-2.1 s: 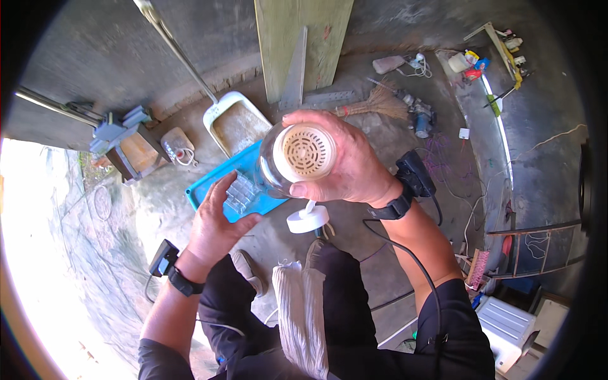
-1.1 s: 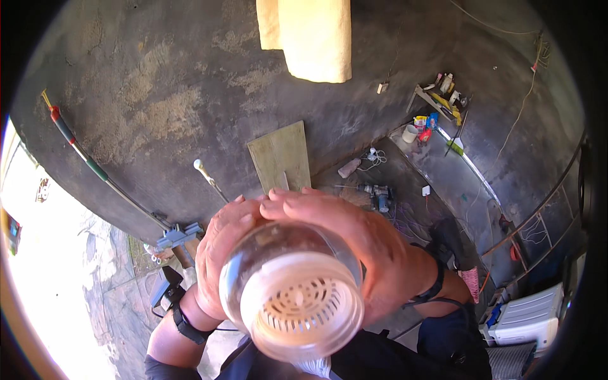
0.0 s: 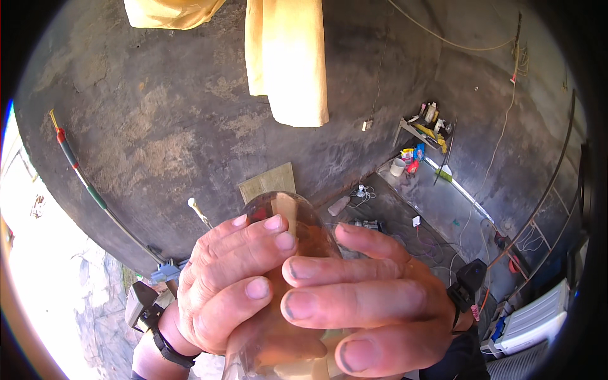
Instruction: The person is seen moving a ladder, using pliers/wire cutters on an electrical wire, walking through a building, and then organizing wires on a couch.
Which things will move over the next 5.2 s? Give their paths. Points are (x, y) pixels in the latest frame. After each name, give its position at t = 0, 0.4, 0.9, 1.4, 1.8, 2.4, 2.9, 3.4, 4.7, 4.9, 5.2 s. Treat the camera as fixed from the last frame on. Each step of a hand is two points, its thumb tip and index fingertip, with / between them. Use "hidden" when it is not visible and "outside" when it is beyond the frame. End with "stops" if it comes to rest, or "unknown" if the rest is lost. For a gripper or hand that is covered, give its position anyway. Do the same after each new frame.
clear tea bottle with white strainer and tethered cap: (288, 294) (286, 300) (287, 303) (289, 294) (284, 292) (287, 295) (257, 283) (246, 302) (274, 301) stops
left hand: (290, 313)/(269, 283) (306, 334)/(261, 302) (294, 339)/(268, 306) (290, 334)/(266, 302) (288, 322)/(260, 304) (288, 323)/(264, 256) (277, 310)/(243, 265) (252, 324)/(227, 297) (259, 372)/(252, 364) stops
right hand: (347, 351)/(348, 338) (323, 315)/(327, 340) (331, 368)/(361, 367) (318, 352)/(361, 367) (317, 338)/(353, 351) (313, 357)/(295, 228) (275, 305)/(247, 251) (257, 309)/(247, 284) (279, 307)/(279, 297) stops

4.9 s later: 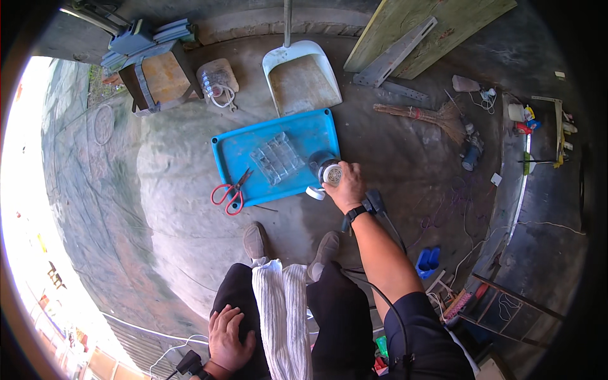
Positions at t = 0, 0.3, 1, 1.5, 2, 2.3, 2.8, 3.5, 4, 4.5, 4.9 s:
left hand: (251, 335)/(242, 317) (252, 336)/(243, 316) (253, 360)/(243, 342) outside outside outside outside (154, 368)/(160, 364) (139, 361)/(146, 359) (139, 362)/(143, 360) (139, 366)/(142, 365)
right hand: (327, 184)/(341, 164) (324, 186)/(341, 162) (377, 274)/(399, 244) (382, 308)/(390, 275) (233, 316)/(245, 278) (104, 326)/(103, 297) (58, 275)/(60, 257) (68, 294)/(68, 284) (73, 308)/(73, 300) (80, 318)/(79, 310) (82, 323)/(81, 316)

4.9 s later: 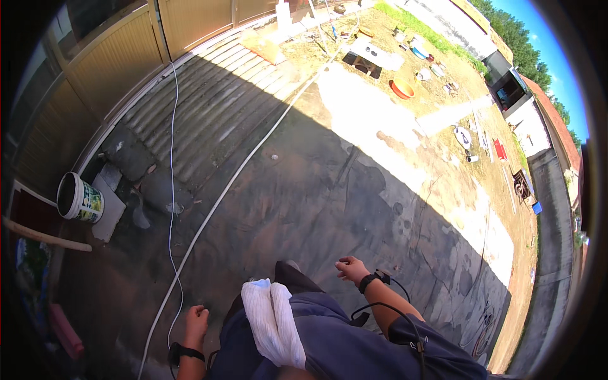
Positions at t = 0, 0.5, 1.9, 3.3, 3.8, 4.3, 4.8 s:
bronze metal door with glass pane: (101, 46) (101, 46) (101, 46) outside outside (70, 27) (55, 50)
left hand: (206, 311)/(204, 308) (235, 325)/(223, 321) (175, 234)/(177, 238) outside outside (98, 7)/(98, 11) (82, 28)/(83, 32)
right hand: (337, 264)/(340, 261) (311, 198)/(313, 195) (290, 157)/(293, 157) (239, 34)/(244, 37) (181, 21)/(183, 25) (149, 35)/(152, 38) (123, 35)/(126, 37)

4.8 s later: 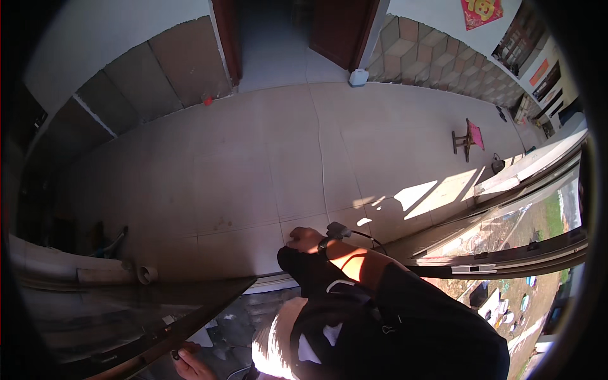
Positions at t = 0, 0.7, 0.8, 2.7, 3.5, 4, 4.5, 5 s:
left hand: (184, 349)/(190, 347) (212, 216)/(211, 224) (212, 209)/(212, 218) (423, 53)/(421, 55) (454, 67)/(451, 66) (482, 78)/(482, 79) (491, 87)/(490, 88) (507, 95)/(507, 96)
right hand: (289, 245)/(292, 235) (332, 153)/(337, 159) (334, 150)/(338, 155) (455, 108)/(452, 115) (488, 111)/(486, 115) (500, 120)/(498, 124) (517, 124)/(516, 127) (520, 129)/(519, 131)

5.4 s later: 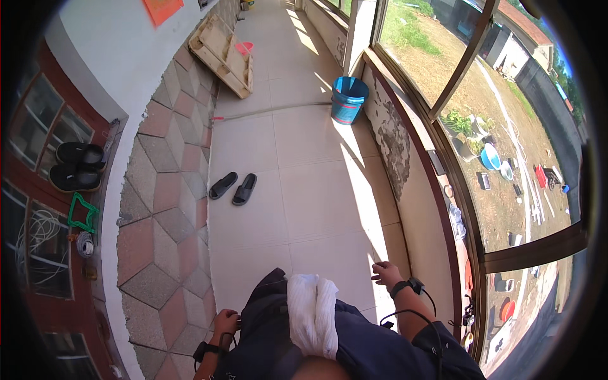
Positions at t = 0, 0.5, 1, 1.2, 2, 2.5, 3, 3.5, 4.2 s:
left hand: (238, 316)/(237, 313) (230, 173)/(231, 177) (244, 111)/(245, 116) (242, 96)/(244, 103) (248, 44)/(248, 47) (248, 31)/(247, 34) (249, 15)/(248, 17) (252, 10)/(252, 12) (252, 0)/(251, 2)
right hand: (374, 266)/(374, 266) (356, 175)/(358, 181) (339, 102)/(341, 107) (329, 71)/(331, 76) (311, 42)/(313, 47) (299, 23)/(301, 26) (293, 16)/(294, 19) (287, 2)/(289, 5) (285, 1)/(286, 3)

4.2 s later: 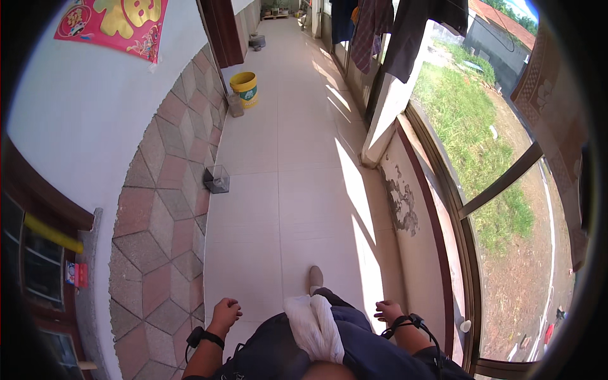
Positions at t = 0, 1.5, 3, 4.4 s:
left hand: (238, 307)/(237, 303) (294, 93)/(289, 98) (267, 52)/(267, 54) (218, 54)/(217, 55)
right hand: (377, 303)/(377, 303) (340, 140)/(339, 151) (320, 56)/(321, 60) (238, 38)/(239, 40)

